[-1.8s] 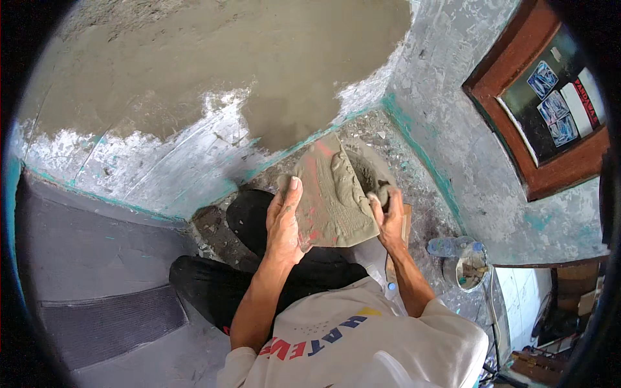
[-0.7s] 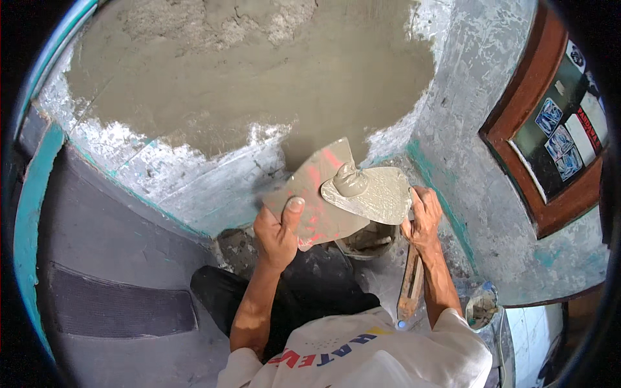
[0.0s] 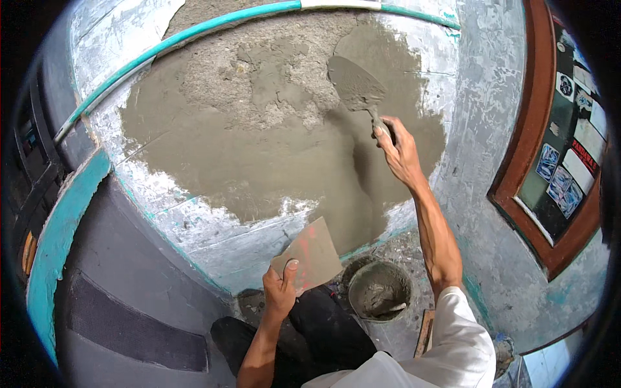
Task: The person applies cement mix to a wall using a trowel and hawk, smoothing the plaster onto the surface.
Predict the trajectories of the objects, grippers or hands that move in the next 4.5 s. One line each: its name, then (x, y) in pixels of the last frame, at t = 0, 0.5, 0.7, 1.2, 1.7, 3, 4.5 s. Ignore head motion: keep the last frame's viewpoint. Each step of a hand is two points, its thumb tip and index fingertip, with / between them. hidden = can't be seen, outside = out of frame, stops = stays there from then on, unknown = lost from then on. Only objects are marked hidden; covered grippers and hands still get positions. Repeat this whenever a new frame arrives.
flat cement-smeared plastering board with red marks: (310, 257) (299, 261) (300, 265) (299, 266) (291, 266) (252, 260) (255, 262)
pointed masonry trowel: (359, 88) (346, 85) (368, 97) (333, 99) (354, 124) (375, 178) (378, 298)
left hand: (293, 262)/(291, 256) (282, 263)/(282, 260) (284, 267)/(285, 265) (281, 267)/(282, 265) (274, 266)/(276, 264) (230, 262)/(231, 259) (234, 262)/(234, 259)
right hand: (378, 130)/(380, 123) (372, 109)/(376, 113) (387, 121)/(393, 127) (357, 126)/(362, 133) (377, 150)/(385, 160) (369, 177)/(379, 177) (395, 298)/(400, 299)

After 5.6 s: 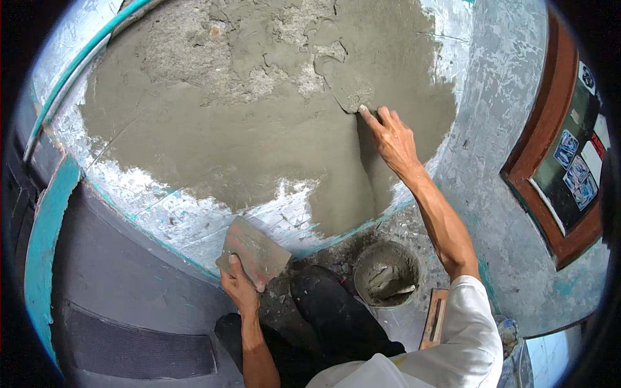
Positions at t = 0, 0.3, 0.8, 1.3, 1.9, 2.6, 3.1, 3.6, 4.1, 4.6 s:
flat cement-smeared plastering board with red marks: (255, 252) (256, 251) (258, 251) (260, 251) (263, 252) (326, 273) (350, 246) (368, 282) (371, 283) (374, 280)
pointed masonry trowel: (346, 89) (361, 115) (354, 80) (363, 94) (341, 179) (278, 193) (293, 185) (384, 210) (393, 229) (385, 238)
small putty knife: (402, 291) (402, 291) (402, 291) (402, 291) (402, 291) (402, 291) (402, 291) (393, 283) (421, 260) (404, 244)
left hand: (232, 257)/(235, 251) (232, 257)/(236, 251) (235, 256)/(238, 250) (238, 255)/(241, 249) (234, 255)/(242, 249) (293, 270)/(302, 258) (326, 256)/(327, 247) (357, 261)/(358, 260) (373, 267)/(364, 267) (380, 272)/(372, 265)
right hand: (382, 131)/(365, 107) (385, 156)/(376, 132) (384, 113)/(378, 90) (385, 134)/(381, 111) (364, 207)/(372, 185) (303, 241)/(293, 223) (341, 319)/(344, 281) (391, 285)/(391, 281) (422, 280)/(423, 265) (404, 272)/(408, 254)

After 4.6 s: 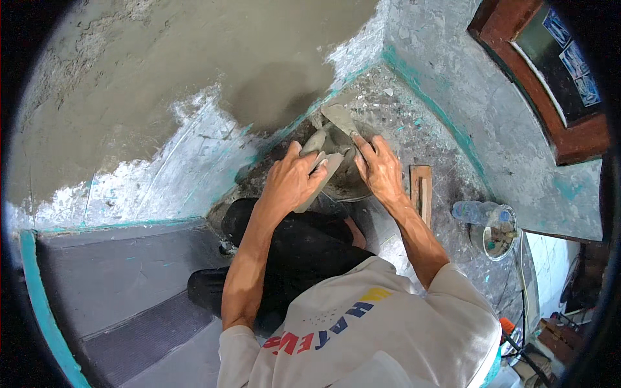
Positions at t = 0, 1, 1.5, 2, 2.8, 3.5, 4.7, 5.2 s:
flat cement-smeared plastering board with red marks: (320, 177) (318, 182) (295, 177) (300, 187) (319, 195) (314, 202) (282, 189) (262, 196)
pointed masonry trowel: (319, 121) (335, 128) (317, 107) (317, 103) (331, 111) (343, 117) (342, 156) (326, 150)
small putty knife: (345, 124) (365, 137) (365, 158) (365, 137) (353, 137) (371, 114) (377, 148) (382, 129)
left hand: (322, 166)/(314, 157) (330, 171)/(320, 163) (296, 159)/(287, 155) (285, 164)/(291, 158) (298, 164)/(307, 169) (304, 173)/(303, 176) (273, 203)/(276, 196) (265, 206)/(268, 195)
right hand: (359, 157)/(357, 134) (371, 158)/(372, 142) (372, 177)/(370, 169) (378, 173)/(379, 162) (370, 172)/(368, 156) (394, 123)/(391, 118) (412, 172)/(406, 151) (392, 152)/(387, 139)

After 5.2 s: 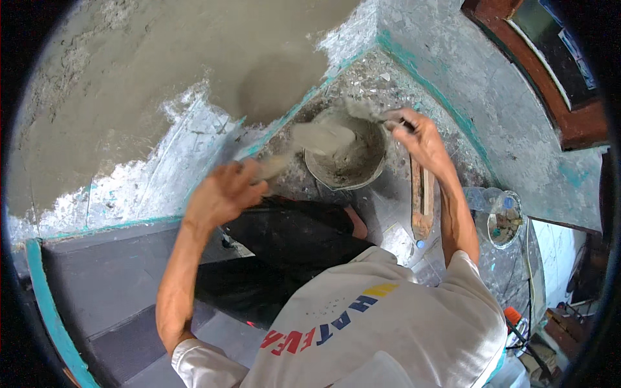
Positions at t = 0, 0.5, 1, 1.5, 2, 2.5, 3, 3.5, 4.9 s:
flat cement-smeared plastering board with red marks: (254, 188) (244, 170) (256, 177) (248, 193) (264, 185) (263, 188) (287, 192) (242, 175) (204, 175)
pointed masonry trowel: (317, 139) (263, 87) (215, 88) (256, 104) (285, 112) (270, 100) (303, 107) outside outside
small putty knife: (374, 113) (343, 141) (339, 141) (348, 158) (378, 96) (334, 121) (346, 150) (356, 174) (356, 174)
left hand: (258, 198)/(260, 187) (249, 173)/(241, 160) (229, 171)/(239, 164) (249, 195)/(240, 184) (260, 197)/(252, 186) (265, 199)/(253, 188) (283, 208)/(270, 196) (232, 199)/(221, 187) (195, 183)/(194, 176)
right hand: (386, 137)/(381, 124) (341, 155)/(343, 157) (339, 159)/(345, 160) (360, 147)/(361, 146) (401, 137)/(403, 121) (361, 160)/(358, 141) (299, 155)/(285, 135) (207, 118)/(196, 91) outside

